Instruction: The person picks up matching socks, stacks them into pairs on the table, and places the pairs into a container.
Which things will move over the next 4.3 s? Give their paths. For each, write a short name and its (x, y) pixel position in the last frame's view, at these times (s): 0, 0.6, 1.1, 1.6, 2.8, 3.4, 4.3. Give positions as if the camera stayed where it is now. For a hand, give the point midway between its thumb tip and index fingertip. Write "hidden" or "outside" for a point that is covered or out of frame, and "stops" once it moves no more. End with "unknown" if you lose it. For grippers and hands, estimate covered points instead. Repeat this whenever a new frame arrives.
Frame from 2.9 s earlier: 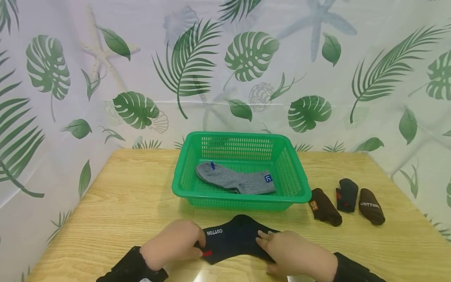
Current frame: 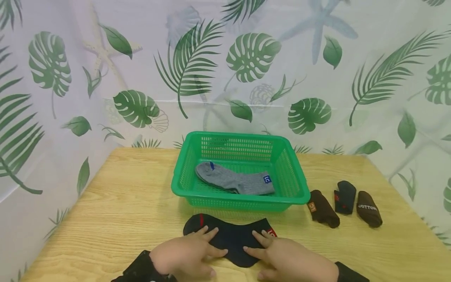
navy sock with red logo: (345, 197) (345, 197) (344, 197) (343, 196) (234, 233) (239, 238) (238, 236)
left hand: (230, 254) (231, 249) (236, 242) (234, 242) (238, 232) (224, 224) (232, 215)
right hand: (253, 254) (283, 228) (345, 187) (352, 196) (239, 220) (252, 216) (260, 227)

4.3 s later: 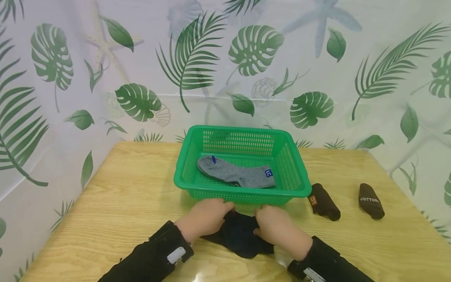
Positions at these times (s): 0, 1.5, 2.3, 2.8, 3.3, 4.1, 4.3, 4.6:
navy sock with red logo: (240, 229) (237, 225) (238, 226) (236, 228) (234, 228) (230, 227) stops
left hand: (234, 208) (216, 202) (207, 206) (206, 207) (208, 208) (214, 220) (210, 219) (220, 226)
right hand: (261, 221) (267, 212) (270, 206) (267, 214) (263, 215) (248, 249) (244, 252) (242, 258)

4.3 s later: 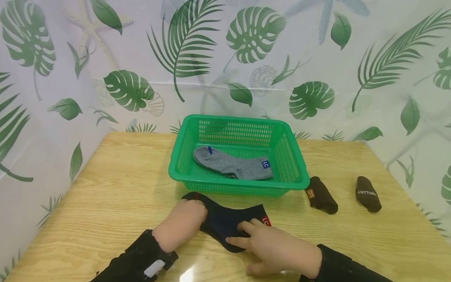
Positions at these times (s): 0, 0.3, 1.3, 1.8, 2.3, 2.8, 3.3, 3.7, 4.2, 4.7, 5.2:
navy sock with red logo: (225, 233) (225, 233) (225, 233) (228, 235) (227, 234) (226, 230) (232, 213) (236, 155) (240, 164) (245, 167) hidden
navy sock with red logo: (225, 222) (226, 222) (227, 222) (229, 224) (228, 224) (228, 219) (233, 199) (234, 146) (238, 157) (244, 162) (234, 163)
left hand: (206, 214) (217, 221) (218, 235) (200, 195) (198, 200) (193, 201) (192, 185) (201, 133) (216, 139) (228, 156) (231, 169)
right hand: (241, 247) (238, 254) (242, 249) (266, 213) (266, 212) (268, 203) (282, 189) (280, 148) (271, 150) (272, 151) (248, 170)

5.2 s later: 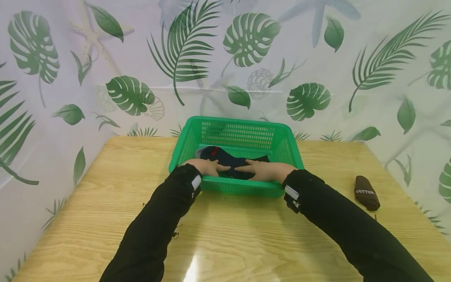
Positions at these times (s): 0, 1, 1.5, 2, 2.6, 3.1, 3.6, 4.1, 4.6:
brown sock with orange logo: (312, 192) (312, 192) (312, 192) (284, 194) (252, 197) (237, 200) (236, 218) (232, 218) (231, 217)
left hand: (231, 170) (228, 168) (229, 150) (212, 193) (239, 198) (235, 211) (217, 201) (226, 238) (220, 240)
right hand: (247, 171) (241, 170) (270, 143) unknown

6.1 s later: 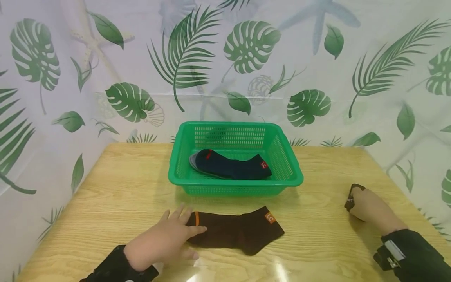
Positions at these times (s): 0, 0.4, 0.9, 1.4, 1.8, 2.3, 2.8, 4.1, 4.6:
brown sock with COTTON lettering: (353, 197) (318, 202) (263, 198) (248, 219) (238, 211) (237, 223) (238, 223) (234, 224) (234, 226)
left hand: (211, 237) (216, 229) (259, 194) (251, 197) (241, 190) (227, 199) (212, 203) (239, 235) (234, 245)
right hand: (347, 197) (318, 192) (283, 185) (260, 199) (253, 200) (269, 195) (279, 213) (249, 230) (250, 244)

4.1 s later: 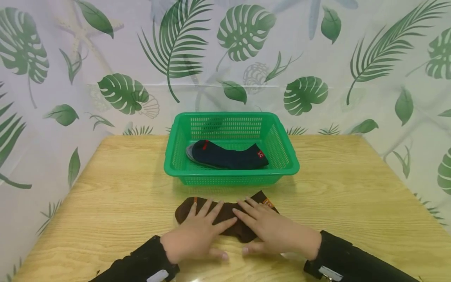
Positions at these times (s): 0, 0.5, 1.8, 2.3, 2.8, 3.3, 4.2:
brown sock with orange logo: (235, 228) (235, 228) (233, 223) (234, 157) (232, 151) (230, 156) (228, 160)
brown sock with COTTON lettering: (229, 215) (229, 216) (233, 214) (234, 149) (232, 146) (230, 153) (228, 155)
left hand: (236, 224) (231, 234) (201, 198) (198, 139) (207, 130) unknown
right hand: (246, 219) (247, 233) (276, 200) (277, 147) (263, 139) (262, 151) (240, 166)

